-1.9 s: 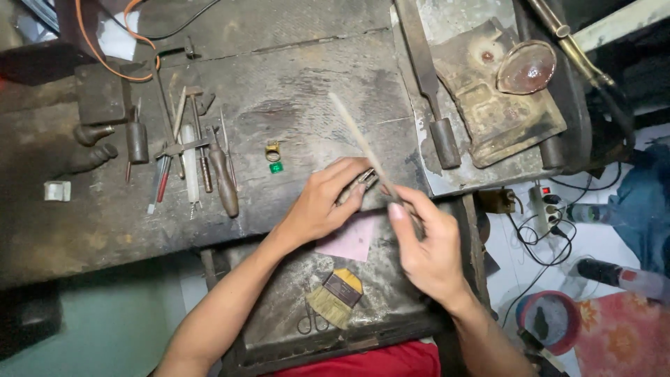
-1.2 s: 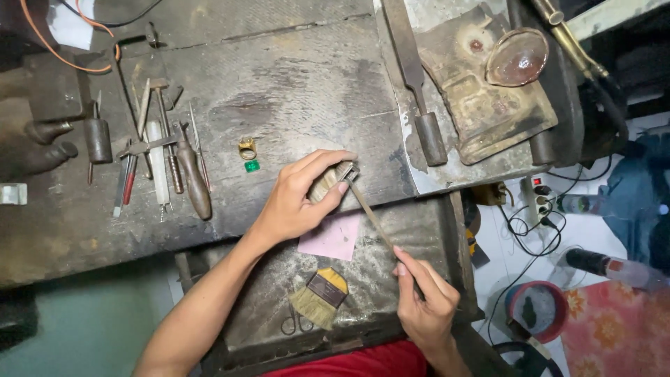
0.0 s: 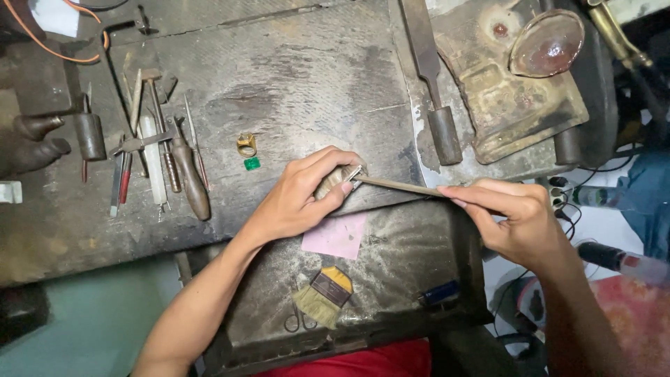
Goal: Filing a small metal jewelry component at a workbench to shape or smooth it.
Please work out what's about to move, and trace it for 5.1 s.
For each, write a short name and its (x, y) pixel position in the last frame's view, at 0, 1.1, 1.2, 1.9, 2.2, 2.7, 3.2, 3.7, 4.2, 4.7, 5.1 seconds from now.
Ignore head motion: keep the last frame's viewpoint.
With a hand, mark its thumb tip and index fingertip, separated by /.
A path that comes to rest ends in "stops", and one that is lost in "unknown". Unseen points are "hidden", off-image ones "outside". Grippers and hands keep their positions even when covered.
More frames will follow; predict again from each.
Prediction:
slim metal hand file: (427, 191) (427, 193) (430, 194) (432, 200) (455, 214) (373, 232) (368, 230) (366, 223) (374, 228) (369, 220) (377, 230)
silver ring with rectangular setting: (354, 176) (354, 176) (355, 177) (355, 178) (351, 172) (326, 163) (332, 162) stops
left hand: (349, 183)/(358, 165) (349, 183)/(360, 166) (349, 183)/(360, 166) (349, 184)/(360, 167) (343, 177)/(359, 157) (330, 174)/(332, 150) (322, 163)/(335, 148) (321, 158)/(336, 152) stops
right hand: (458, 201)/(439, 190) (467, 204)/(445, 194) (472, 207)/(451, 193) (469, 220)/(450, 203) (491, 239)/(482, 216) (390, 270)/(395, 251) (384, 269)/(381, 245) (379, 259)/(378, 233) (392, 268)/(387, 241) (388, 255)/(384, 230) (393, 269)/(392, 240)

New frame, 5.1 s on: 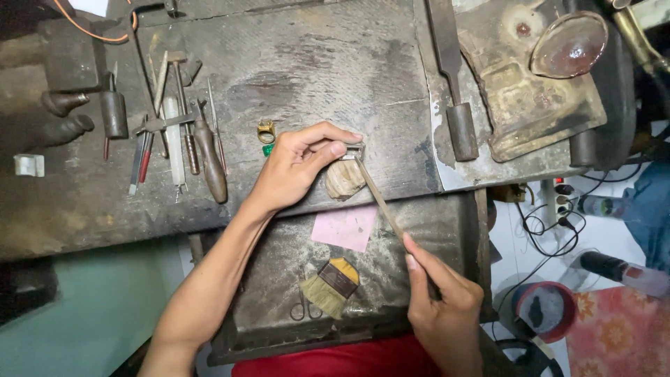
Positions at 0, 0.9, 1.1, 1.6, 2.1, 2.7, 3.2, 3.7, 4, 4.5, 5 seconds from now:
right hand: (406, 260)/(406, 231) (405, 255)/(403, 231) (403, 243)/(398, 220) (410, 260)/(409, 234) (403, 255)/(402, 228) (401, 253)/(397, 227) (401, 254)/(398, 227) (409, 261)/(407, 233) (413, 256)/(411, 233) (409, 243)/(404, 220) (412, 255)/(409, 230)

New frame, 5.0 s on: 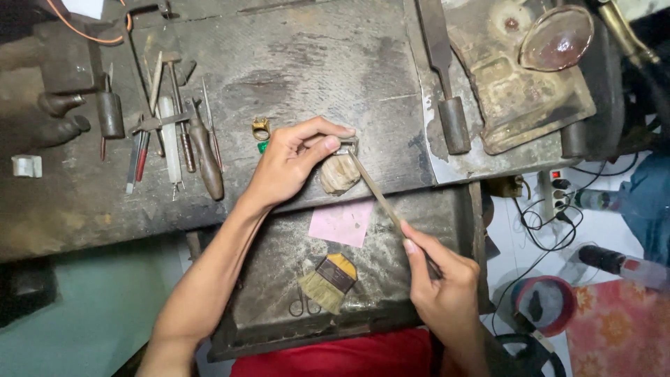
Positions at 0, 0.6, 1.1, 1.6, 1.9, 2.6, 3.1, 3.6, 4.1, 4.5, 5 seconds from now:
slim metal hand file: (393, 215) (391, 216) (388, 210) (384, 208) (423, 224) (376, 167) stops
silver ring with rectangular setting: (348, 145) (347, 145) (348, 146) (348, 144) (346, 143) (294, 129) (318, 182) (340, 288) (291, 162) (330, 146) (342, 167)
green rectangular gemstone: (262, 148) (262, 148) (262, 148) (262, 148) (262, 148) (262, 148) (262, 148) (267, 144) (314, 138) (373, 130) (351, 173)
left hand: (338, 140)/(349, 136) (338, 140)/(350, 136) (339, 142)/(351, 136) (339, 140)/(350, 136) (340, 151)/(349, 130) (315, 144)/(276, 125) (326, 180)/(305, 167) (342, 298)/(329, 275) (302, 178)/(276, 148) (340, 162)/(312, 149) (353, 184)/(331, 161)
right hand: (407, 247)/(403, 222) (410, 253)/(406, 225) (403, 244)/(396, 219) (400, 237)/(393, 216) (435, 251)/(433, 227) (382, 241)/(377, 240) (375, 218)/(375, 215) (279, 155)/(276, 158) (296, 146)/(295, 133) (373, 139)/(371, 113) (351, 174)/(360, 155)

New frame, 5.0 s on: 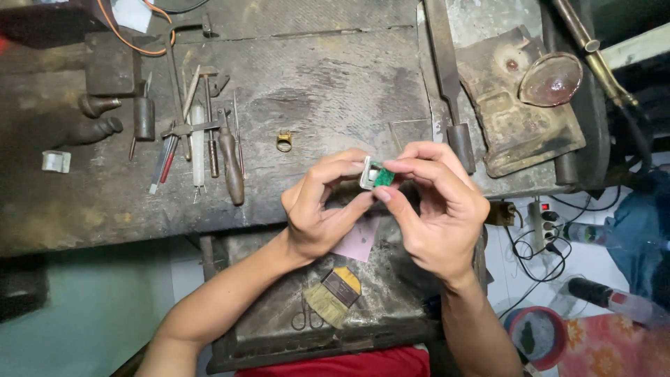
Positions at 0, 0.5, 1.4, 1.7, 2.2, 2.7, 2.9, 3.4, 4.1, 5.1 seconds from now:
silver ring with rectangular setting: (371, 174) (376, 178) (372, 185) (372, 185) (374, 187) (373, 188) (367, 183) (370, 181) (370, 184) (374, 194)
green rectangular gemstone: (383, 177) (378, 179) (374, 185) (373, 185) (375, 187) (374, 187) (368, 183) (370, 181) (370, 183) (376, 192)
left hand: (379, 190)/(361, 167) (381, 194)/(357, 172) (375, 188)/(358, 177) (371, 188)/(355, 175) (367, 192)/(349, 172) (366, 190)/(350, 171) (361, 183)/(345, 165) (363, 185)/(343, 163) (366, 185)/(353, 169) (370, 196)/(363, 181)
right hand: (379, 180)/(389, 163) (368, 193)/(389, 149) (383, 192)/(383, 192) (382, 194)/(390, 187) (381, 198)/(386, 193) (382, 200)/(392, 194) (385, 200)/(396, 195) (382, 202)/(379, 200) (380, 202)/(371, 201) (381, 206)/(370, 200)

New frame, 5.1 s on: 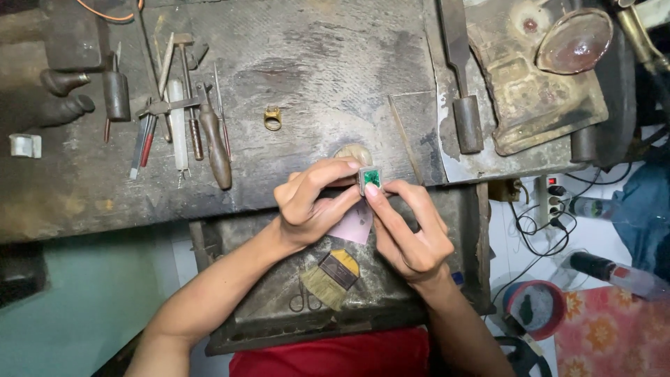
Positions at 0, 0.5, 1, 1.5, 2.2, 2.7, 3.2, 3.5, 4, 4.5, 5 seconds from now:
slim metal hand file: (414, 168) (414, 168) (414, 168) (414, 168) (414, 168) (414, 168) (414, 168) (414, 168) (414, 168) (414, 168) (432, 180)
silver ring with rectangular setting: (370, 180) (368, 178) (370, 181) (367, 184) (372, 189) (373, 191) (371, 182) (284, 130) (226, 102) (335, 125) (368, 146)
green rectangular gemstone: (372, 179) (370, 177) (372, 181) (370, 187) (374, 189) (375, 191) (377, 189) (382, 145) (345, 142) (312, 139) (282, 137)
left hand: (365, 182)/(358, 166) (366, 181)/(366, 185) (366, 185)/(367, 185) (366, 187)/(364, 184) (367, 191)/(370, 191) (365, 196)/(366, 194) (364, 189)/(367, 181) (299, 136)/(269, 118) (234, 117)/(190, 97) (330, 133)/(330, 134) (359, 151)/(375, 128)
right hand: (377, 194)/(365, 188) (374, 197)/(361, 186) (374, 199)/(364, 190) (373, 202)/(364, 191) (385, 204)/(379, 199) (383, 207)/(388, 198) (366, 192)/(378, 173) (387, 145)/(381, 131) (277, 151)/(279, 148) (430, 188)/(443, 169) (421, 217)/(432, 192)

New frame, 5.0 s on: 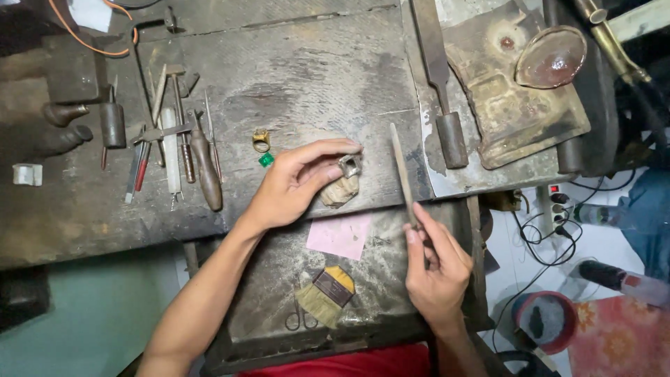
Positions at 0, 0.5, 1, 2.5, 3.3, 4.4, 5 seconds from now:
slim metal hand file: (408, 199) (381, 235) (380, 236) (378, 238) (376, 230) (380, 241) (381, 233)
left hand: (342, 171)/(356, 149) (344, 175)/(356, 159) (342, 172)/(342, 172) (342, 174)/(346, 165) stops
right hand: (408, 233)/(417, 208) (392, 262)/(391, 243) (395, 280)/(395, 254) (391, 283)/(390, 259) (386, 264)/(385, 239) (392, 283)/(393, 257) (391, 269)/(390, 243)

